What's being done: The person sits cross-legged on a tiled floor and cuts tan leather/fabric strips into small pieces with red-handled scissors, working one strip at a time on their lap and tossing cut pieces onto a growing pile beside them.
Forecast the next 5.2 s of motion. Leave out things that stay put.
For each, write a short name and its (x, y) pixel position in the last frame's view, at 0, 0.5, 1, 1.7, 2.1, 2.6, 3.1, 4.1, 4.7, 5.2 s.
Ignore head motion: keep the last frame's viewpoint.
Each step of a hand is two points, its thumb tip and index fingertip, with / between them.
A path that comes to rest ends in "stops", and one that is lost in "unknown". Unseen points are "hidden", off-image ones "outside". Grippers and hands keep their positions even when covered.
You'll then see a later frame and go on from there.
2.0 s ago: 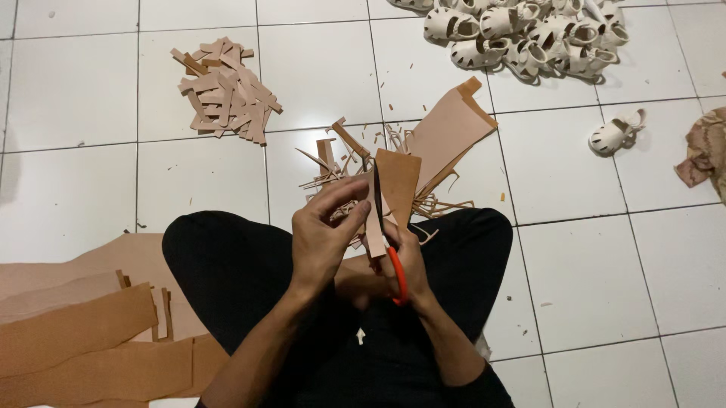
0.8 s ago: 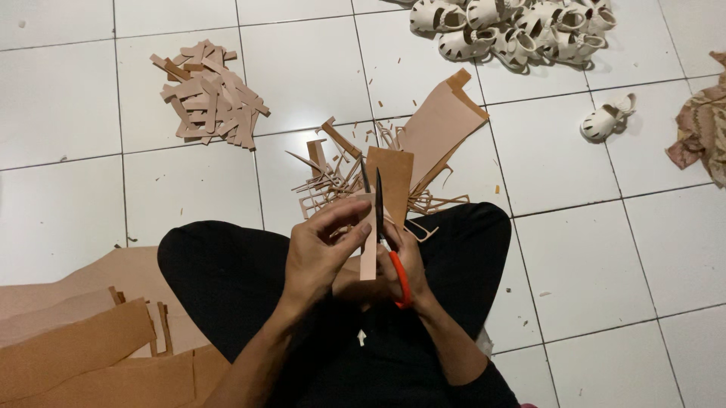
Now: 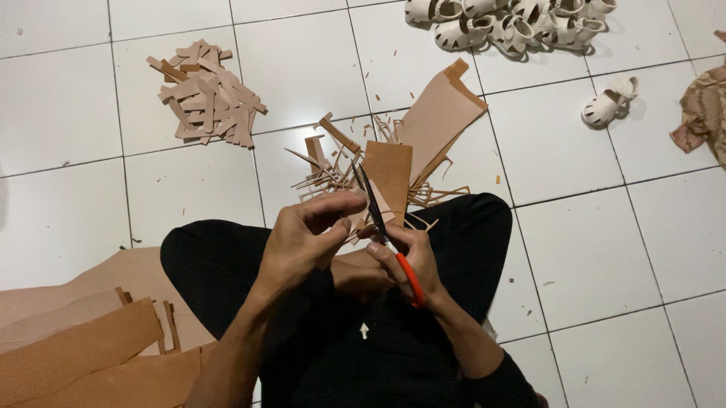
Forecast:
red-handled scissors: (392, 246) (402, 250) (397, 256) (396, 251) (398, 252) (380, 258) (354, 240) (331, 239) (350, 246) (349, 248)
tan leather strip: (354, 215) (343, 219) (333, 229) (329, 194) (336, 177) (329, 175) (311, 169) (277, 174) (296, 171) (307, 177)
left hand: (347, 225)/(361, 200) (356, 213)/(352, 181) (369, 221)/(364, 207) (362, 209)/(346, 181) (357, 207)/(343, 185) (339, 213)/(334, 190) (307, 208)/(303, 187) (267, 205)/(264, 181) (294, 210)/(288, 186) (298, 212)/(293, 188)
right hand: (370, 246)/(363, 235) (382, 245)/(374, 242) (374, 249)/(365, 242) (377, 243)/(366, 243) (378, 247)/(370, 248) (361, 254)/(356, 261) (326, 241)/(321, 239) (308, 241)/(309, 243) (327, 246)/(329, 252) (328, 243)/(328, 259)

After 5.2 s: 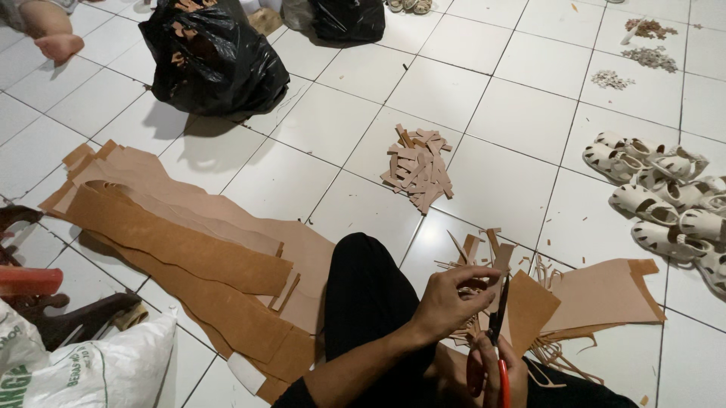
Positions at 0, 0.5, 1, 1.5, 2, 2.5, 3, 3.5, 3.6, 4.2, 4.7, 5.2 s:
red-handled scissors: (498, 351) (497, 355) (507, 375) (513, 382) (524, 383) (528, 381) (515, 379) (577, 356) (589, 350) (671, 385) (698, 377) outside
tan leather strip: (499, 272) (496, 274) (509, 291) (519, 300) (525, 334) (512, 309) (495, 302) (406, 206) (406, 206) (406, 206) (406, 206) (586, 214)
tan leather piece: (503, 325) (503, 325) (503, 325) (503, 325) (503, 325) (503, 325) (503, 325) (503, 325) (503, 325) (547, 333) (579, 363) (671, 385)
left hand: (493, 293)/(499, 274) (494, 296)/(497, 276) (506, 318)/(508, 290) (513, 324)/(517, 295) (521, 331)/(526, 307) (503, 318)/(515, 299) (480, 306)/(499, 296) (495, 254)/(494, 240) (531, 286)/(523, 278) (632, 330)/(631, 327) (617, 272)/(608, 249) (640, 228)/(634, 203)
right hand: (484, 333)/(470, 346) (481, 340)/(476, 356) (491, 358)/(481, 356) (496, 363)/(489, 379) (505, 363)/(490, 356) (513, 363)/(500, 373) (497, 366)/(497, 371) (581, 337)/(554, 338) (595, 330)/(568, 331) (665, 359)/(650, 357) (678, 352)/(674, 365) outside

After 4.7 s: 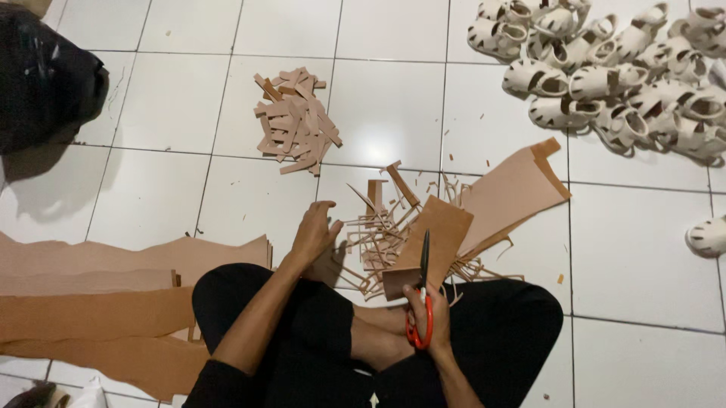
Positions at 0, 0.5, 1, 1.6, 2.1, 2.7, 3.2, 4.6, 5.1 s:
red-handled scissors: (422, 298) (495, 270) (439, 266) (402, 352) (396, 332) (417, 336) (424, 335) (435, 327) (436, 331)
tan leather strip: (297, 165) (354, 144) (304, 135) stops
tan leather piece: (402, 283) (477, 278) (439, 245) (369, 190) (393, 204) (408, 213) (424, 236) (436, 280) (433, 279)
left hand: (349, 216)/(340, 193) (381, 150)/(369, 124) (401, 241)/(395, 236) (345, 255)/(341, 232) (359, 264)/(353, 231) (383, 265)/(376, 228) (396, 278)/(391, 243) (415, 315)/(420, 282) (405, 312)/(417, 282)
right hand: (404, 281)/(406, 292) (466, 258)/(471, 274) (423, 246)/(428, 264) (381, 350)/(378, 338) (377, 330)/(370, 317) (394, 330)/(396, 346) (403, 327)/(394, 329) (416, 321)/(407, 313) (415, 328)/(411, 323)

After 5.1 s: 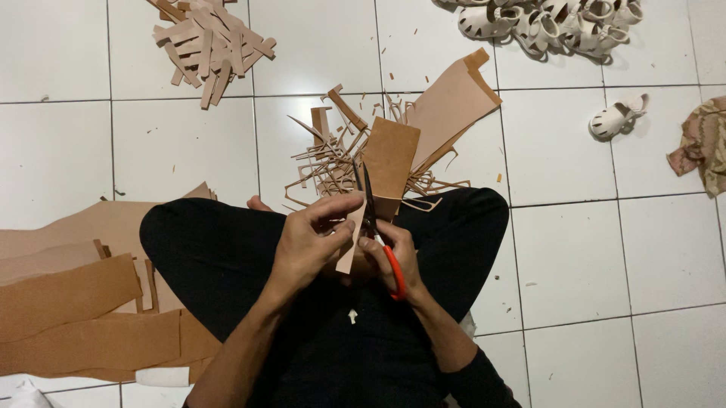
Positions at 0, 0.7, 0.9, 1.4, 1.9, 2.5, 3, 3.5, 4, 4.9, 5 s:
tan leather strip: hidden hidden (340, 211) (327, 215) (324, 193) (326, 177) (341, 171) (346, 174) (356, 184) (361, 207) (349, 195)
left hand: (352, 222)/(359, 197) (335, 215)/(348, 199) (341, 201)/(341, 177) (353, 205)/(349, 191) (353, 198)/(335, 170) (343, 198)/(324, 182) (349, 199)/(341, 174) (351, 200)/(343, 172) (358, 207)/(351, 179) (358, 207)/(353, 180) (345, 204)/(348, 181)
right hand: (363, 239)/(359, 239) (368, 245)/(363, 241) (366, 234)/(358, 233) (357, 229)/(356, 243) (362, 230)/(354, 231) (361, 239)/(352, 242) (366, 242)/(357, 248) (364, 248)/(358, 255) (368, 244)/(360, 248) (371, 239)/(364, 253) (373, 235)/(369, 250)

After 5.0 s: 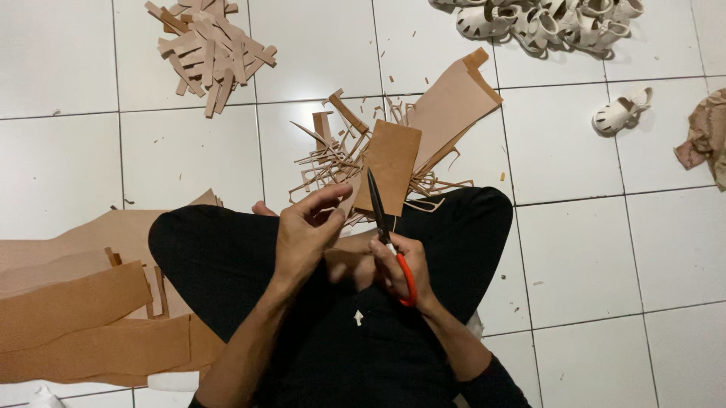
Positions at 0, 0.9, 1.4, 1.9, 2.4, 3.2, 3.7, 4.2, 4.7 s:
red-handled scissors: (390, 246) (390, 231) (398, 228) (371, 254) (371, 254) (378, 249) (381, 250) (383, 263) (386, 264)
tan leather piece: hidden (324, 206) (324, 205) (321, 166) (337, 176) (356, 194) (363, 207) (342, 203) (335, 215)
tan leather strip: (347, 202) (261, 96) stops
left hand: (344, 210)/(347, 187) (312, 157)/(303, 139) (330, 190)/(329, 178) (320, 190)/(314, 171) (335, 202)/(325, 175) (350, 200)/(342, 173) (355, 212)/(350, 182) (322, 216)/(335, 198) (324, 228)/(339, 211)
right hand: (373, 241)/(370, 255) (387, 218)/(377, 234) (396, 214)/(385, 230) (357, 253)/(354, 255) (355, 253)/(352, 254) (359, 247)/(358, 254) (363, 249)/(362, 256) (366, 264)/(366, 267) (365, 266)/(368, 270)

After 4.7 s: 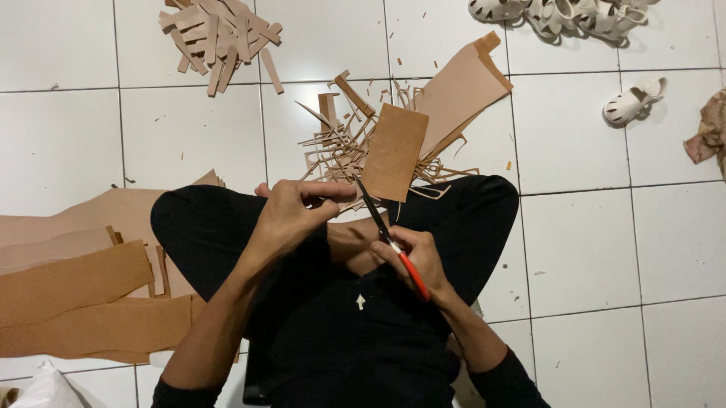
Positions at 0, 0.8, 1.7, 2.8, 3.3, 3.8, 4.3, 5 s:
red-handled scissors: (395, 245) (376, 235) (383, 235) (381, 229) (384, 232) (386, 236) (393, 237) (385, 233)
tan leather piece: (346, 193) (323, 154) (340, 154) (367, 205) (369, 217) (363, 227) (356, 222) (338, 204)
left hand: (335, 206)/(350, 189) (333, 176)/(327, 158) (351, 182)/(341, 153) (359, 196)/(356, 176) (364, 209)/(364, 188) (362, 217)/(365, 193) (358, 214)/(367, 191) (346, 194)/(349, 173)
right hand: (374, 246)/(376, 250) (363, 235)/(358, 237) (364, 229)/(363, 236) (361, 227)/(359, 223) (369, 227)/(361, 223) (369, 233)/(364, 229) (372, 234)/(376, 242) (368, 231)/(370, 241)

